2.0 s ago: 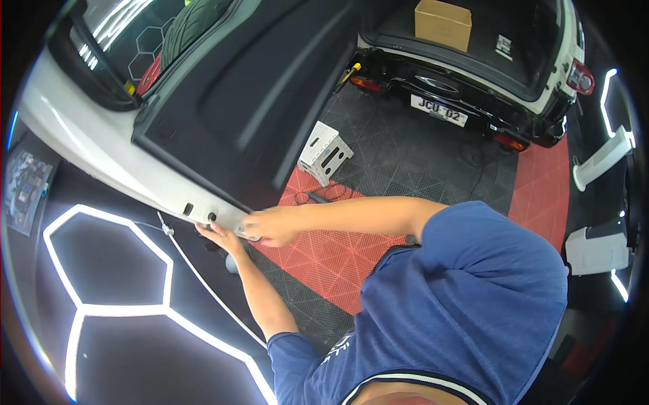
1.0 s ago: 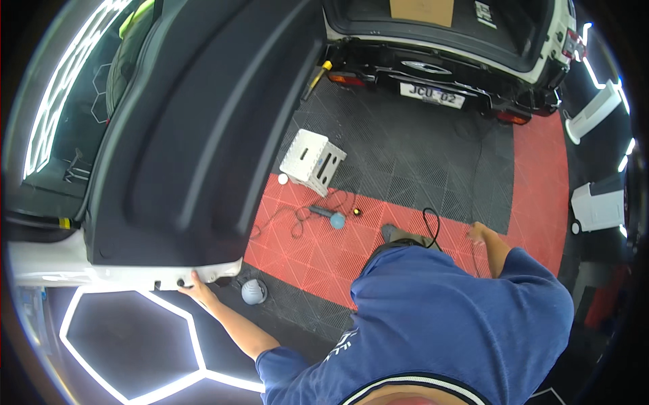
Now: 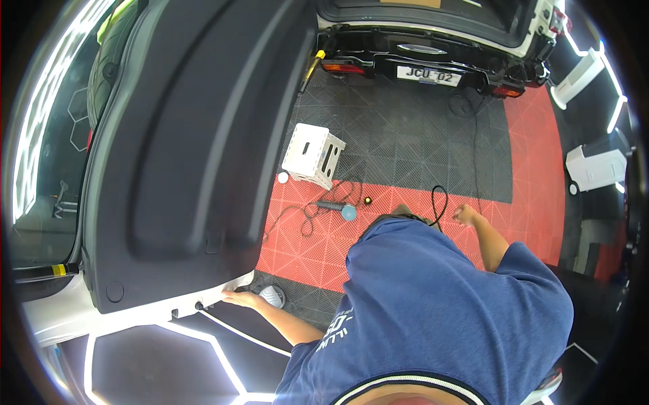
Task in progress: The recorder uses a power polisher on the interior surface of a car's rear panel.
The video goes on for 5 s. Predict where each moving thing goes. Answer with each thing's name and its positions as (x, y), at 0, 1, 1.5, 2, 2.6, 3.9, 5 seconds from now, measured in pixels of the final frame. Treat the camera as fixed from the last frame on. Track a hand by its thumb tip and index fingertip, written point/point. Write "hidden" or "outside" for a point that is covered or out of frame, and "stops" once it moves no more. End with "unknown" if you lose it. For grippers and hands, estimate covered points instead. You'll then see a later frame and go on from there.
power polisher with blue pad: (338, 208) (338, 208) (338, 208) (338, 208) (341, 204) (371, 216) (454, 61)
left hand: (221, 292)/(219, 290) (356, 292)/(357, 292) (304, 283)/(298, 277) (343, 266)/(334, 257) (339, 217)/(339, 205) (365, 236)/(353, 214) (426, 79)/(443, 66)
right hand: (454, 218)/(455, 217) (471, 218)/(470, 215) (465, 201)/(463, 198) (418, 245)/(415, 234) (419, 233)/(417, 217) (410, 245)/(382, 227) (474, 108)/(455, 88)

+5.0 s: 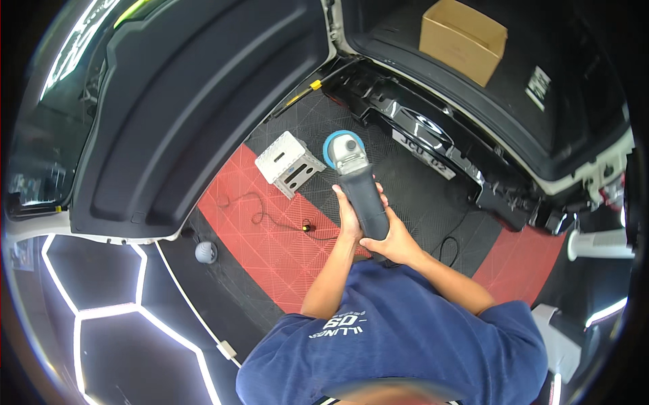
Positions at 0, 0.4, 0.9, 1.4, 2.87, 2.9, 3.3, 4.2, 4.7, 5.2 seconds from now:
power polisher with blue pad: (359, 187) (365, 108) (375, 57) (357, 46) (343, 48) (344, 49) (352, 48) (355, 50) (346, 56) (346, 59)
left hand: (329, 185)/(372, 176) (352, 114)/(385, 111) (370, 53)/(376, 58) (370, 63)/(361, 71) (338, 74)/(339, 83) (343, 73)/(342, 83) (368, 73)/(360, 80) (367, 73)/(360, 77) (356, 87)/(345, 89) (352, 94)/(339, 96)
right hand: (363, 242)/(376, 204) (387, 159)/(387, 143) (374, 63)/(376, 71) (365, 53)/(360, 62) (346, 61)/(348, 63) (346, 62)/(348, 64) (359, 56)/(358, 61) (359, 49)/(369, 55) (348, 56)/(366, 57) (347, 64)/(365, 63)

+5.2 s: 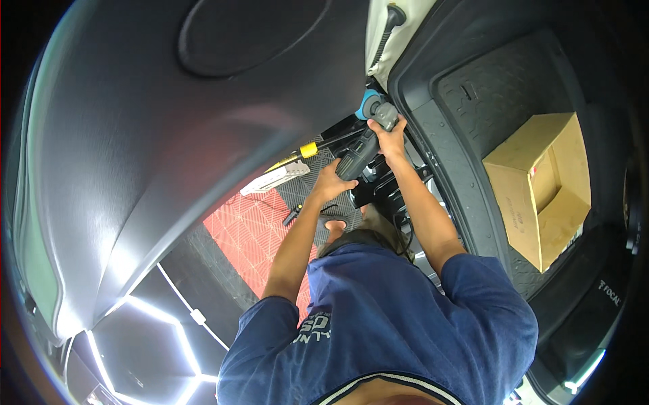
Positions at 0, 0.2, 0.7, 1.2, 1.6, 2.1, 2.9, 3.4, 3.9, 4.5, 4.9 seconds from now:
power polisher with blue pad: (366, 140) (362, 139) (351, 142) (338, 149) (342, 144) (344, 141) (343, 136) (342, 137) (339, 138) (346, 131) (343, 129)
left hand: (354, 185)/(338, 162) (350, 184)/(340, 164) (332, 189)/(329, 173) (314, 195)/(312, 174) (316, 189)/(314, 171) (315, 186)/(312, 170) (315, 181)/(312, 167) (313, 181)/(309, 168) (314, 182)/(310, 171) (320, 172)/(319, 165) (319, 170)/(317, 164)
right hand: (367, 122)/(396, 116) (364, 122)/(392, 115) (350, 129)/(385, 120) (340, 140)/(373, 132) (346, 133)/(379, 128) (348, 125)/(380, 127) (346, 121)/(377, 125) (346, 121)/(376, 127) (344, 122)/(375, 126) (343, 120)/(379, 119) (341, 123)/(374, 118)

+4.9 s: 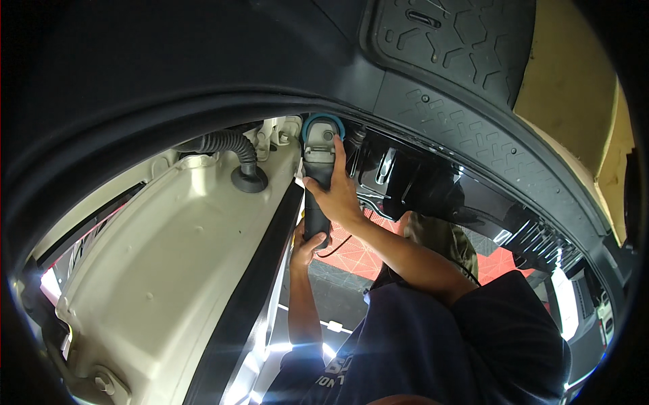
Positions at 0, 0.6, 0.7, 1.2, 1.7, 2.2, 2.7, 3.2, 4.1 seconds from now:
right hand: (309, 179)/(342, 137) (314, 181)/(348, 142) (314, 185)/(346, 145) (316, 179)/(349, 139) (313, 191)/(343, 153) (315, 185)/(346, 148) (309, 182)/(340, 147) (307, 187)/(329, 178) (315, 185)/(327, 178)

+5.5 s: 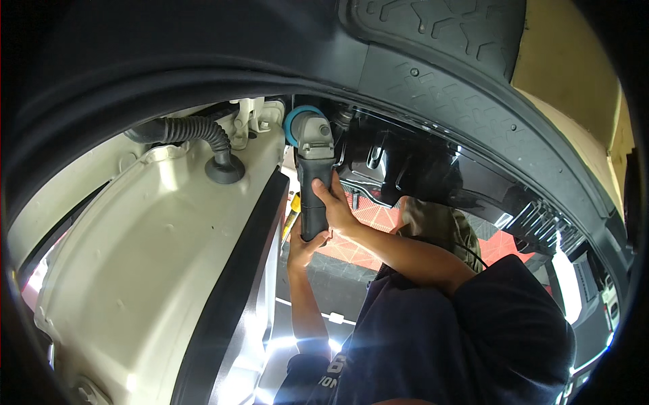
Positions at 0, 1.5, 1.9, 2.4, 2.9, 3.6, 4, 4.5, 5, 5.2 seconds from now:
power polisher with blue pad: (314, 170) (310, 168) (311, 164) (318, 166) (327, 191) (378, 188) (365, 177) (380, 183) (405, 191) (391, 203)
left hand: (329, 232)/(319, 213) (322, 231)/(315, 213) (318, 228)/(314, 212) (331, 229)/(319, 211) (349, 246)/(333, 228) (375, 240)/(375, 223) (374, 228)/(373, 215) (384, 235)/(383, 224) (397, 240)/(395, 227) (390, 251)/(387, 237)
right hand: (315, 178)/(317, 164) (310, 175)/(314, 166) (308, 172)/(313, 166) (318, 176)/(319, 161) (331, 216)/(329, 185) (365, 204)/(382, 181) (354, 197)/(367, 172) (367, 203)/(379, 179) (395, 208)/(403, 187) (384, 220)/(392, 196)

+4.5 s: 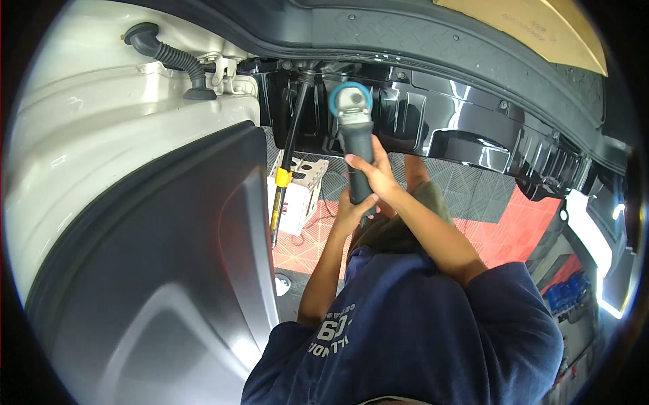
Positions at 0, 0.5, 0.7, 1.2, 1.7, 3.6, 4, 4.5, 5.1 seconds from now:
power polisher with blue pad: (357, 140) (384, 142) (374, 159) (378, 159) (378, 139) (381, 148) (388, 178) (384, 160) (392, 140)
left hand: (376, 195)/(373, 187) (392, 199)/(387, 189) (388, 214)/(382, 202) (389, 214)/(383, 203) (386, 197)/(382, 185) (393, 207)/(387, 194) (396, 229)/(390, 215) (390, 216)/(385, 203) (401, 196)/(395, 185)
right hand: (348, 159)/(355, 138) (377, 156)/(381, 139) (369, 173)/(374, 154) (374, 173)/(376, 154) (371, 154)/(376, 136) (375, 168)/(379, 153) (381, 191)/(385, 172) (378, 173)/(382, 158) (385, 154)/(390, 143)

